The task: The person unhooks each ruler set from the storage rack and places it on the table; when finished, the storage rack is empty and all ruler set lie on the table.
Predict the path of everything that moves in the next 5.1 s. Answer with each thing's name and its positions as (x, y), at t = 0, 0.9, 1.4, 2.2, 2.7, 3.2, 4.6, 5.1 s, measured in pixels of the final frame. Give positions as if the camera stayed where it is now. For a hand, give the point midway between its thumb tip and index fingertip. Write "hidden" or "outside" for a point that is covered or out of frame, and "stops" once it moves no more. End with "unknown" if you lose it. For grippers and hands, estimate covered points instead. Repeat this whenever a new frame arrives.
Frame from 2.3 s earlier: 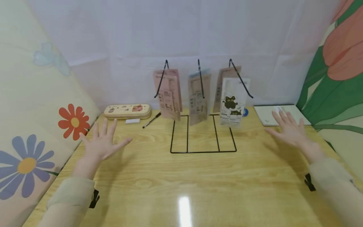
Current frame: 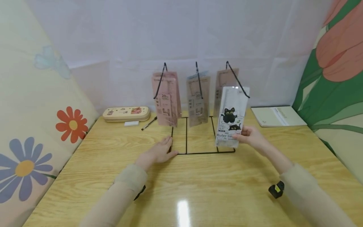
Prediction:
white ruler set with black cats: (232, 117) (272, 139) (260, 146) (253, 143) stops
grey-brown ruler set: (225, 84) (225, 84) (225, 84) (225, 84) (225, 84) (223, 92) (257, 138) (291, 138)
right hand: (220, 133) (260, 158) (254, 152) (235, 119) (221, 106) (216, 104) (251, 156) (285, 147)

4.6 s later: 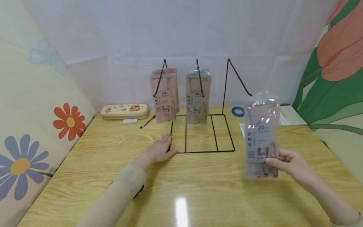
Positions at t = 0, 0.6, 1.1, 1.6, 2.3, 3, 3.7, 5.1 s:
grey-brown ruler set: (262, 137) (292, 137) (283, 144) stops
grey-brown ruler set: (198, 100) (198, 100) (198, 100) (198, 100) (198, 100) (198, 101) (206, 130) (311, 140)
right hand: (251, 154) (283, 145) (281, 141) (245, 127) (202, 116) (188, 115) (199, 147) (310, 146)

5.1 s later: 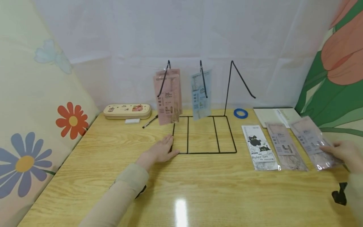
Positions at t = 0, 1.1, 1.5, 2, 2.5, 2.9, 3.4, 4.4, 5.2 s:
light pink ruler set: (167, 100) (167, 100) (167, 100) (167, 100) (167, 100) (167, 100) (167, 101) (166, 123) (140, 133)
right hand: (312, 149) (235, 133) (219, 139) (217, 141) (217, 141) unknown

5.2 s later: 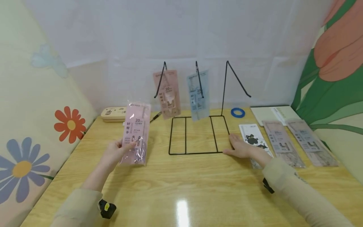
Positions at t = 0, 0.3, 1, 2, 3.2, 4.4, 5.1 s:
light pink ruler set: (136, 134) (138, 142) (142, 140) stops
dusty pink ruler set: (168, 94) (168, 94) (168, 94) (166, 95) (153, 135) hidden (111, 150)
left hand: (125, 140) (124, 146) (138, 115) (158, 107) (145, 150) unknown

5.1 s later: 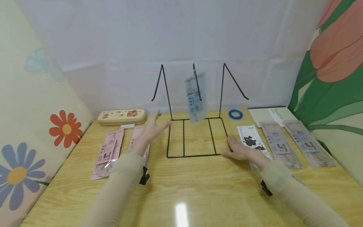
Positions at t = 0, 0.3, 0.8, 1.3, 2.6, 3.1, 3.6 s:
light blue ruler set: (196, 98) (196, 98) (196, 97) (197, 105) (109, 141) (77, 153) (85, 157)
left hand: (153, 115) (167, 112) (186, 109) (187, 117) (97, 150) (64, 158) (67, 151)

